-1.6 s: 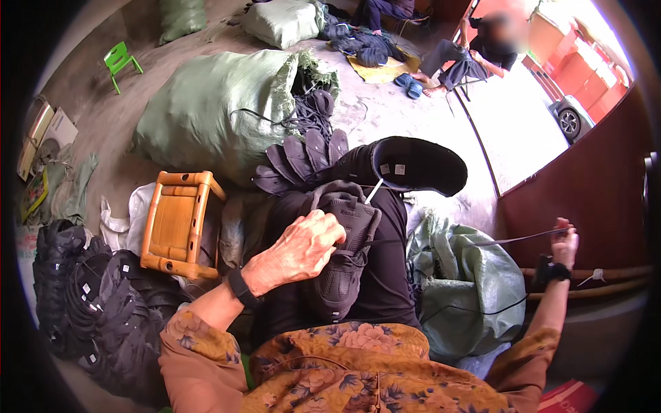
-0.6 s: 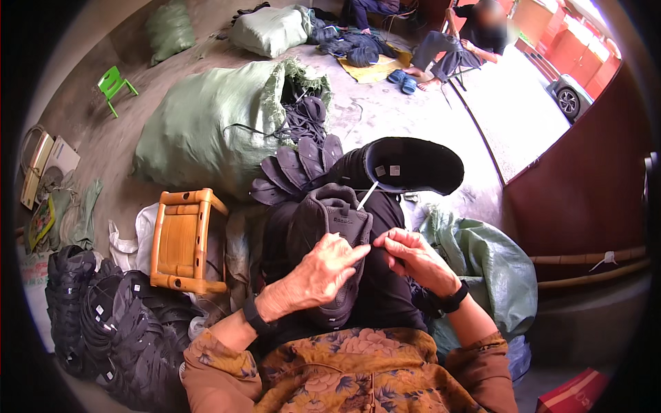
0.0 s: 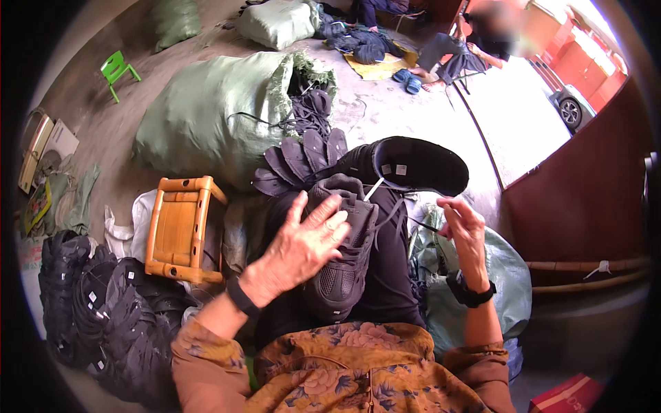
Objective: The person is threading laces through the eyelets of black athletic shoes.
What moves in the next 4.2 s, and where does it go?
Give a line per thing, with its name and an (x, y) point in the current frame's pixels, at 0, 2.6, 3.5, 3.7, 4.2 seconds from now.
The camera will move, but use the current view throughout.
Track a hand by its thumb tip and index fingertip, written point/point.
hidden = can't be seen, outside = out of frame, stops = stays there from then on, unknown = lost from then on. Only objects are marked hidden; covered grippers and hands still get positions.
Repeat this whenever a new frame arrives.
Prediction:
black shoelace: (372, 231) (369, 234) (343, 247) stops
left hand: (333, 257)/(347, 226) (339, 217)/(341, 220) (147, 234)/(155, 232) (238, 226)/(243, 226) (313, 238)/(313, 235)

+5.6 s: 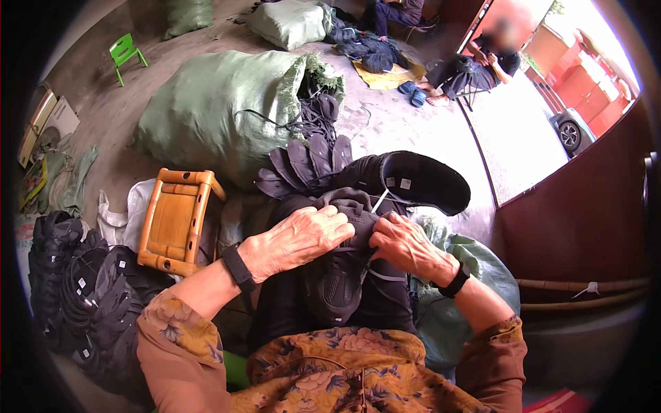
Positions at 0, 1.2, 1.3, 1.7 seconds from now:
black shoelace: (354, 256) (361, 250) (363, 249) (368, 236)
left hand: (333, 241)/(336, 238) (359, 260)/(354, 249) stops
right hand: (375, 258)/(373, 244) (369, 244)/(370, 243) (372, 247)/(374, 245) (378, 214)/(381, 223)

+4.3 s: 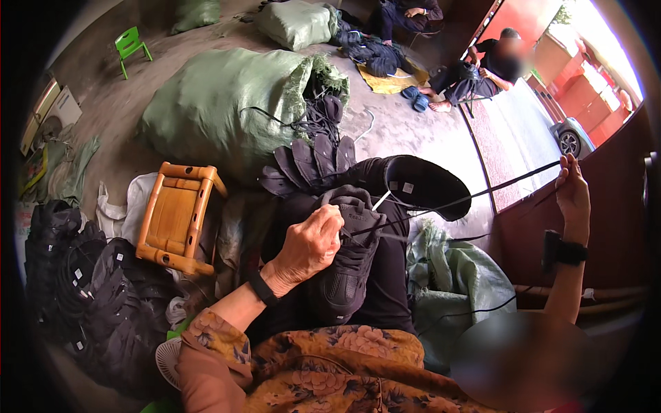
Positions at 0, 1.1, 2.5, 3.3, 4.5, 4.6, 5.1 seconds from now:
black shoelace: (367, 231) (378, 239) (357, 242) (354, 241) (342, 233) (332, 232) (331, 230)
left hand: (332, 230)/(339, 222) (359, 230)/(366, 212) (362, 223)/(364, 208) (366, 220)/(359, 217) (271, 182)/(281, 184) (208, 163)/(217, 160) (208, 95)/(217, 95)
right hand: (574, 165)/(568, 155) (619, 144)/(614, 130) (373, 247)/(379, 244) (363, 244)/(371, 247) (395, 216)/(383, 210) (388, 219)/(378, 210) (381, 232)/(377, 228)

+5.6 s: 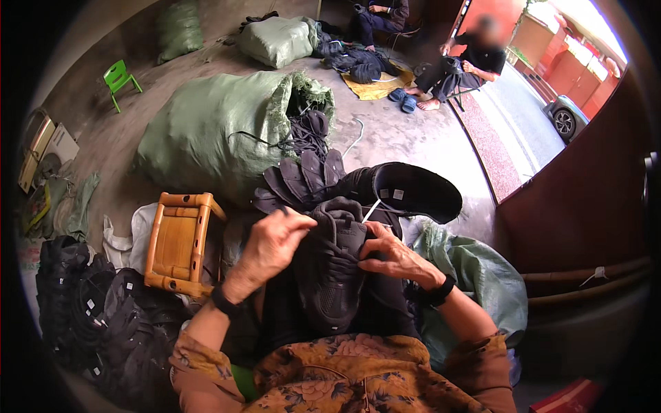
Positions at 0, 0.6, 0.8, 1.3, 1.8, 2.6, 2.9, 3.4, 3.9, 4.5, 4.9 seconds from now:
black shoelace: (333, 255) (335, 259) (335, 260) (336, 268) (335, 252) (327, 254) (338, 257) (335, 259) (338, 263) (345, 263) (350, 261)
left hand: (303, 232)/(309, 220) (330, 257)/(332, 246) (329, 257)/(326, 254) (336, 265)/(329, 271) (261, 199)/(265, 200) (207, 227)/(209, 218) (334, 249)/(335, 243) (320, 255)/(321, 254) (331, 257)/(334, 254) (333, 253)/(337, 224) (334, 253)/(342, 227)
right hand: (362, 270)/(361, 261) (356, 262)/(358, 256) (357, 268)/(358, 258) (353, 263)/(356, 256) (373, 237)/(365, 226) (356, 223)/(347, 213) (358, 225)/(349, 215) (359, 227)/(350, 218) (358, 228)/(349, 218) (371, 249)/(372, 240) (360, 257)/(365, 256)

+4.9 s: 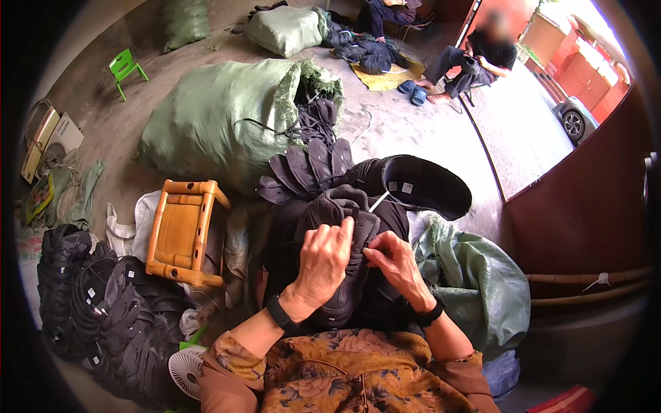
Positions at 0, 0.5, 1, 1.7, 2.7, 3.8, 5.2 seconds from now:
left hand: (340, 245)/(348, 219) (330, 234)/(336, 212) (327, 245)/(318, 223) (333, 259)/(321, 241) (190, 165)/(199, 159) (330, 241)/(331, 229) (337, 255)/(325, 250)
right hand: (366, 250)/(371, 249) (368, 246)/(381, 250) (495, 277)/(495, 276) (439, 235)/(425, 233) (492, 259)/(489, 254) (377, 216)/(378, 217) (378, 215)/(378, 218)

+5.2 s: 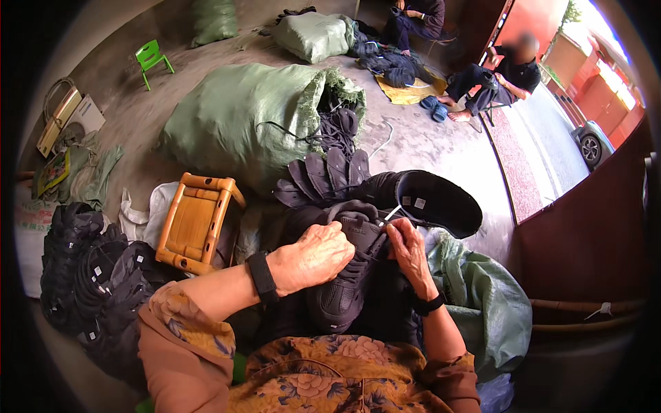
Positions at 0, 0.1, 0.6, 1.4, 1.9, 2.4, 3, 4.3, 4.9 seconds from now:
left hand: (344, 262)/(333, 255) (353, 261)/(329, 255) (353, 225)/(352, 223) (173, 162)/(174, 154) (179, 185)/(182, 180) (180, 215)/(184, 212) (280, 224)/(283, 219) (345, 248)/(346, 244) (338, 241)/(345, 237)
right hand: (387, 227)/(387, 229) (387, 227)/(387, 229) (429, 227)/(421, 231) (527, 289)/(529, 284) (443, 254)/(438, 253) (385, 267)/(386, 267) (378, 268)/(377, 266) (381, 261)/(390, 243) (376, 267)/(378, 256)

